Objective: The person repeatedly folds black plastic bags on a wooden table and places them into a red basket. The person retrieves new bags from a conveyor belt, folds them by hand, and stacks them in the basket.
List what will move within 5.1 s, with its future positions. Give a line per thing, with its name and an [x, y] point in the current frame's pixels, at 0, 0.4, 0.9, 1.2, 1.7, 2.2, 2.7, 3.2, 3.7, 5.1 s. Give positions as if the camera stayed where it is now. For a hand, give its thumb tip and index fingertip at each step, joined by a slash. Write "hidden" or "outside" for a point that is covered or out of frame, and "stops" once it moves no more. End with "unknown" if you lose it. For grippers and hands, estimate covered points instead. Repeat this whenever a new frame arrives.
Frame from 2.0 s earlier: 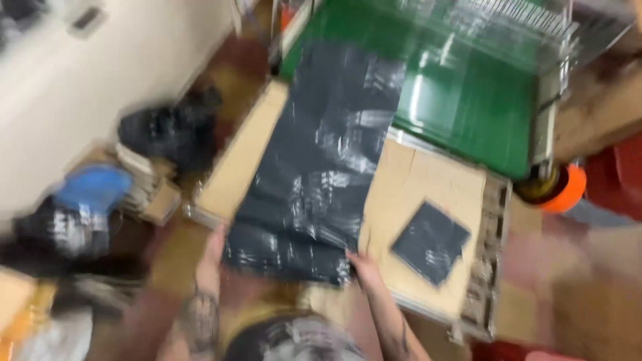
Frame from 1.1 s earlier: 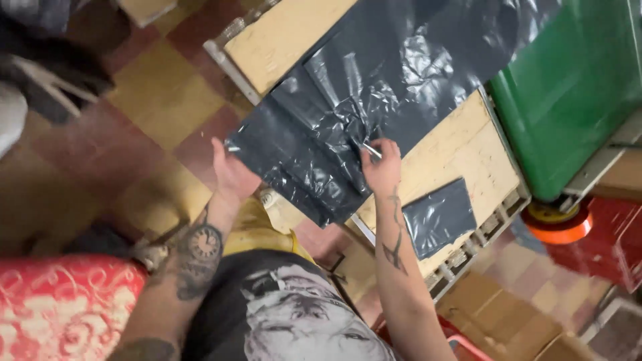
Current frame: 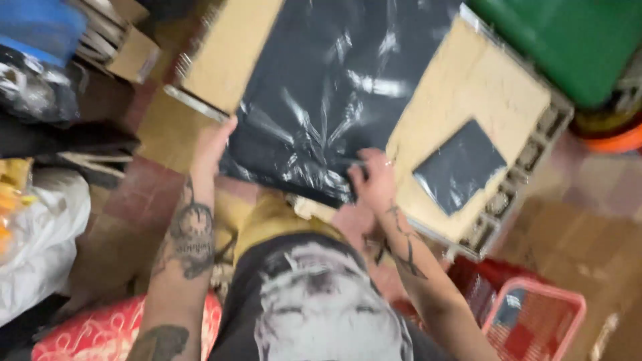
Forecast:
black plastic bag: [336, 70] [341, 80] [361, 98] [363, 136] [349, 54] [353, 30] [349, 4] [351, 1] [344, 34] [341, 40]
left hand: [243, 117]/[233, 129] [265, 106]/[234, 114] [270, 172]/[274, 151] [229, 139]/[259, 134] [306, 18]/outside outside outside outside outside [360, 107]/[355, 70]
right hand: [353, 170]/[357, 156] [357, 167]/[379, 160] [396, 200]/[405, 184] [471, 196]/[448, 185] [404, 48]/[430, 49] [418, 21]/[427, 13] [409, 3]/[424, 2] outside [413, 52]/[400, 48] [382, 32]/[387, 15]

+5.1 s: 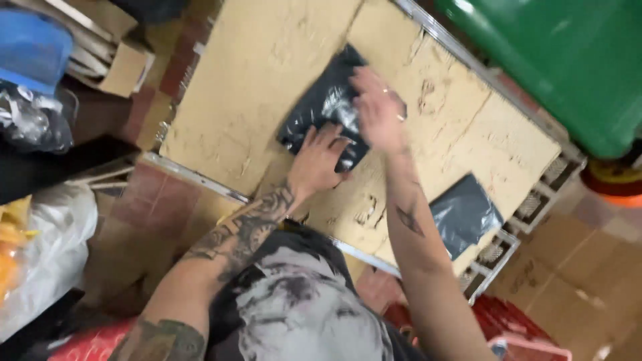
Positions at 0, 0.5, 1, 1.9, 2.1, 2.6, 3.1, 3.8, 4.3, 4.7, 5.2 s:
black plastic bag: [329, 105] [380, 114] [444, 219] [320, 165] [324, 172] [323, 169] [392, 207] outside [499, 356] stops
black plastic bag: [463, 215] [463, 215] [418, 201] [324, 174] [325, 179] [323, 176] [392, 216] outside hidden hidden hidden
black plastic bag: hidden hidden hidden hidden hidden hidden hidden hidden hidden outside [628, 38]
left hand: [347, 178]/[343, 138] [323, 133]/[328, 120] [413, 239]/[400, 232] [281, 160]/[268, 149] [318, 177]/[314, 150] [302, 166]/[292, 142] [358, 191]/[360, 173] outside [409, 172]/[404, 170] [383, 13]/[387, 28] [379, 45]/[343, 42]
right hand: [375, 99]/[382, 78] [411, 123]/[425, 103] [471, 210]/[489, 192] [361, 166]/[375, 147] [321, 166]/[318, 141] [346, 156]/[368, 132] [437, 248]/[452, 241] outside [521, 263]/[512, 254] [544, 103]/[519, 106] [550, 133]/[542, 134]

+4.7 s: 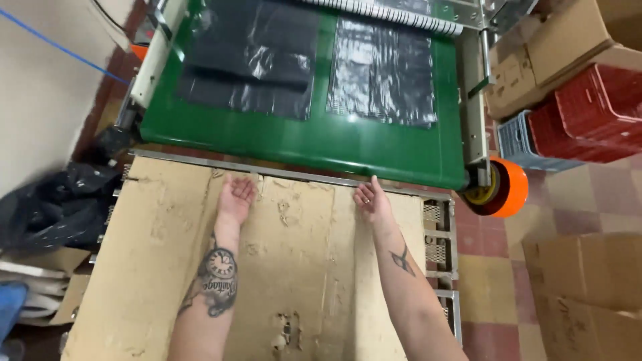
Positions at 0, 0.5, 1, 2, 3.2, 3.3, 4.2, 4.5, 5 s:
black plastic bag: [383, 70] [375, 127] [422, 312] [365, 307] [364, 301] [364, 304] [384, 326] [376, 307] [374, 304]
black plastic bag: [251, 55] [226, 114] [246, 266] stops
left hand: [231, 176]/[241, 182] [212, 199]/[198, 205] [384, 357]/outside [316, 264]/[309, 259] [369, 282]/[363, 262] [351, 290]/[337, 267] outside [383, 341]/[362, 309] [272, 282]/[271, 274]
right hand: [374, 178]/[367, 186] [384, 197]/[382, 199] outside/[431, 360] [412, 277]/[417, 274] [375, 292]/[379, 269] [385, 297]/[397, 273] [440, 293]/[435, 285] [361, 299]/[356, 274] [365, 333]/[365, 322]

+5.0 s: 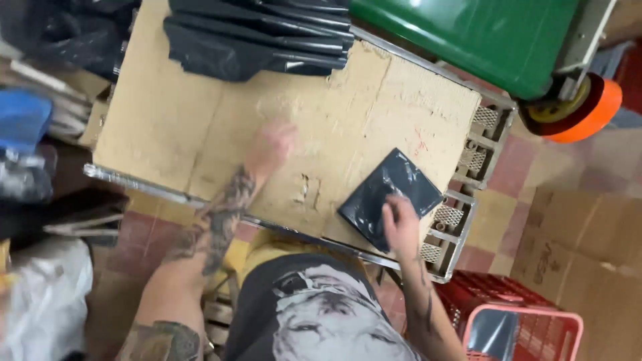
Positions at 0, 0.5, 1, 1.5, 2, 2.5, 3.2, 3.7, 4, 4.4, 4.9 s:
black plastic bag: [256, 32] [243, 12] [233, 125] [258, 137] [221, 194] [253, 117] [241, 109] [234, 99] [238, 104] [238, 103] [270, 112]
left hand: [298, 146]/[298, 138] [277, 44]/[272, 40] [170, 147]/[151, 144] [204, 189]/[194, 189] [95, 250]/[107, 226] [194, 80]/[172, 70] [197, 72]/[189, 71] [166, 79]/[185, 80] [182, 86]/[192, 89] [202, 119]/[177, 87] [211, 134]/[202, 142]
right hand: [383, 209]/[385, 201] [315, 225]/[320, 220] [309, 172]/[306, 171] [310, 199]/[322, 184] [357, 246]/[357, 220] [313, 101]/[329, 97] [302, 93]/[315, 91] [314, 110]/[302, 109] [321, 123]/[302, 109] [283, 112]/[307, 86] [243, 105]/[264, 94]

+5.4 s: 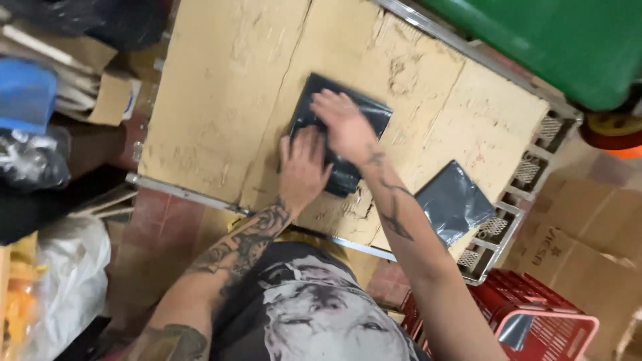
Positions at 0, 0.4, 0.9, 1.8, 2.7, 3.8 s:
black plastic bag: [452, 204] [452, 204] [434, 207] [390, 215] [318, 188] outside
black plastic bag: [339, 132] [326, 138] [450, 226] [391, 213] [314, 184] outside
left hand: [333, 166]/[326, 141] [302, 159]/[290, 135] [395, 227]/[393, 214] [335, 209]/[331, 192] [292, 188]/[275, 164] outside
right hand: [335, 121]/[319, 102] [351, 124]/[360, 109] [487, 221]/[495, 208] [438, 212]/[448, 187] [338, 164]/[350, 130] outside

